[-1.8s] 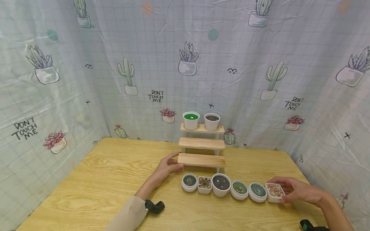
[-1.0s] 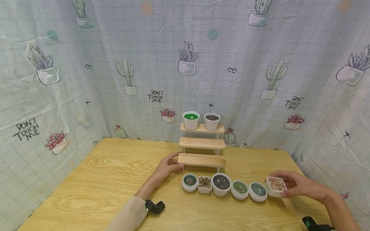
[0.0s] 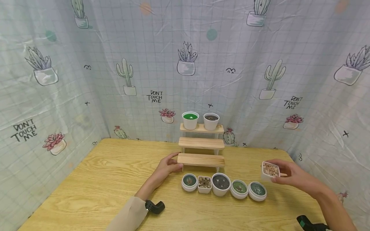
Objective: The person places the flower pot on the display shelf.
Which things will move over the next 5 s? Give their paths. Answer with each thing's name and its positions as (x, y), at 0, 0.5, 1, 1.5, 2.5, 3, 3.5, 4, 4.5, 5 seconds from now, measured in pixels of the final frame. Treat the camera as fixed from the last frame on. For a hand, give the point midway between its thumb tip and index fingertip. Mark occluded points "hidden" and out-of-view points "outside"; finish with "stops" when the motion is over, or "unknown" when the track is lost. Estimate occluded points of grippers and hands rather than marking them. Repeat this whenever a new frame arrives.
square white pot with pinkish pebbles: (271, 171) (269, 169) (264, 168) (255, 162) (234, 148) (225, 145) (219, 141) (211, 138) (205, 137) (198, 136)
right hand: (268, 170) (267, 166) (260, 166) (251, 160) (231, 147) (222, 144) (215, 140) (208, 138) (202, 136) (195, 136)

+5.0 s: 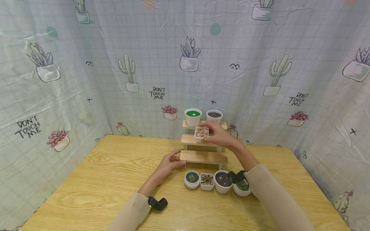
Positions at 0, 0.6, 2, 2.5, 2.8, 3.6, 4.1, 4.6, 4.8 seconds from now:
square white pot with pinkish pebbles: (201, 133) (196, 132) (191, 134) stops
right hand: (198, 134) (195, 132) (190, 133) (190, 133) (190, 133) (196, 134) (206, 137) (224, 143) (232, 146)

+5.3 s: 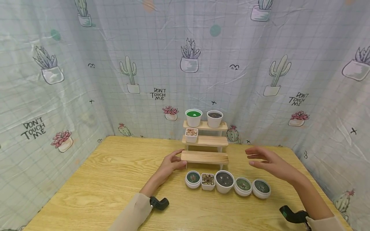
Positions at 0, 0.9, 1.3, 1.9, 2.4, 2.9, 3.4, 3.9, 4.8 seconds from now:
right hand: (247, 156) (255, 173) (257, 179) (257, 186) (257, 189) (257, 190) (257, 190) (257, 188) (258, 185)

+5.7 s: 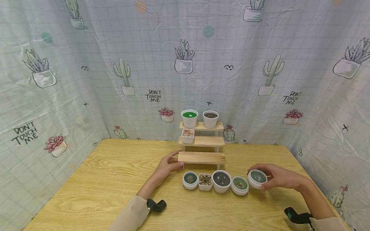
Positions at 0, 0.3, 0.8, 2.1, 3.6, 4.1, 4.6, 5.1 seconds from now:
round white pot with teal filling: (257, 179) (256, 175) (255, 172) (252, 165) (229, 144) (223, 139) (217, 137) (212, 136)
right hand: (254, 180) (253, 175) (251, 172) (248, 165) (225, 144) (221, 139) (215, 137) (211, 135)

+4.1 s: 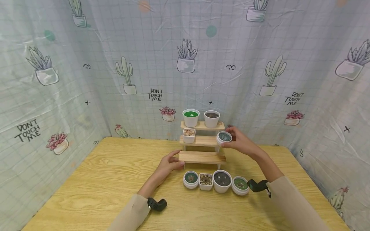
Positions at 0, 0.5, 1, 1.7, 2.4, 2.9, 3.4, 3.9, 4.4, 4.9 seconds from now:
round white pot with teal filling: (224, 139) (218, 137) (213, 135) stops
right hand: (222, 139) (216, 136) (212, 135) (209, 136) (210, 136) (210, 136) (211, 135) (220, 137) (232, 147) (236, 167)

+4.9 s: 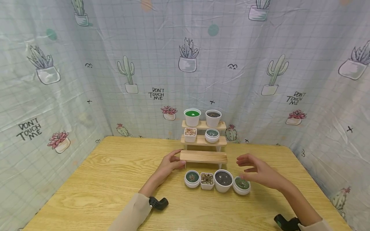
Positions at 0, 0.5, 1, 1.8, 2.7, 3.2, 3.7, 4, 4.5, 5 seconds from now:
round white pot with olive green filling: (242, 185) (242, 185) (242, 185) (242, 185) (241, 186) (242, 186) (245, 183) (246, 180) (241, 165) (234, 145)
right hand: (237, 167) (241, 175) (241, 180) (240, 184) (239, 186) (240, 186) (242, 183) (244, 179) (239, 165) (232, 145)

